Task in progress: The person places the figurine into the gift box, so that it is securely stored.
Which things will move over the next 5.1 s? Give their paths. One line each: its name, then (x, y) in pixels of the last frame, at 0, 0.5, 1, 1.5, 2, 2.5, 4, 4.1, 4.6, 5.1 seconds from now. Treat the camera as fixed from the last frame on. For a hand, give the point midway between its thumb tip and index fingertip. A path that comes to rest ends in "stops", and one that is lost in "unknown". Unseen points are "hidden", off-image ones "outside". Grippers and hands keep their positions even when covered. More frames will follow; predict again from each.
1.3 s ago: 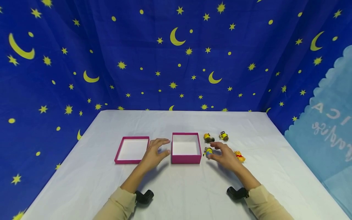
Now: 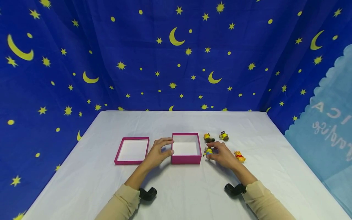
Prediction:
yellow minion figurine in blue overalls: (208, 152) (209, 152) (211, 153) (212, 153) (213, 153) (211, 150) (194, 143) (192, 144) (187, 145) (182, 146)
right hand: (205, 151) (205, 151) (208, 152) (210, 153) (210, 153) (209, 149) (192, 144) (190, 144) (185, 145) (180, 147)

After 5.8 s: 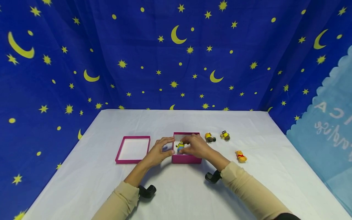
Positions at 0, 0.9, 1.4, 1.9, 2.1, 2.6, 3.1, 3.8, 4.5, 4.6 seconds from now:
right hand: (178, 147) (177, 151) (177, 152) (177, 153) (177, 152) (177, 148) (183, 146) (199, 144) (214, 145) (216, 145)

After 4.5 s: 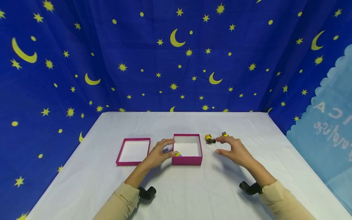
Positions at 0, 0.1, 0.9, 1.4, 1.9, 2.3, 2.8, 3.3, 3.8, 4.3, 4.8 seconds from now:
Winnie the Pooh figurine: (241, 157) (241, 157) (241, 157) (241, 157) (241, 157) (241, 157) (240, 157) (240, 157) (240, 156) (234, 151) (225, 146)
right hand: (213, 146) (215, 146) (230, 149) (236, 153) (239, 155) (239, 155) (237, 156) (238, 156) (237, 155) (232, 150) (223, 146)

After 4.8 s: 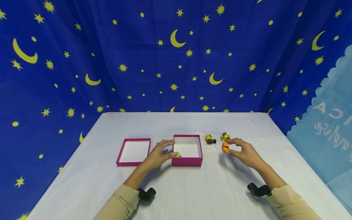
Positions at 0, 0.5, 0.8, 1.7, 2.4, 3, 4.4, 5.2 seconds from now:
Winnie the Pooh figurine: (225, 147) (215, 144) (208, 144) (198, 147) (194, 149) (192, 150) (191, 152) (191, 154)
right hand: (223, 146) (212, 144) (206, 144) (196, 146) (191, 148) (189, 150) (188, 153) (188, 155)

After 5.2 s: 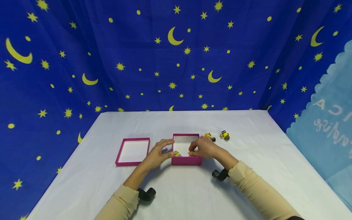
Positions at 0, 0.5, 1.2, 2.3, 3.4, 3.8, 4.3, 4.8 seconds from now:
right hand: (188, 154) (187, 153) (191, 144) (206, 135) (209, 134) (208, 135) (207, 136) (204, 137)

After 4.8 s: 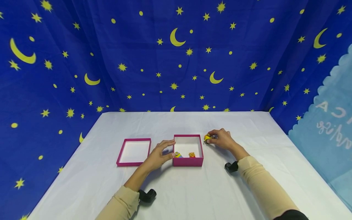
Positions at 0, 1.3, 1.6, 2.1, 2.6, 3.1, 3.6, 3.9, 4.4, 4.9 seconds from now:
yellow minion figurine in dark outfit: (208, 139) (210, 137) (211, 137) (208, 135) (200, 136) (192, 138) (186, 140) (185, 141) (182, 143) (181, 143)
right hand: (206, 138) (206, 137) (206, 136) (203, 135) (195, 136) (187, 138) (182, 139) (180, 141) (178, 142) (177, 143)

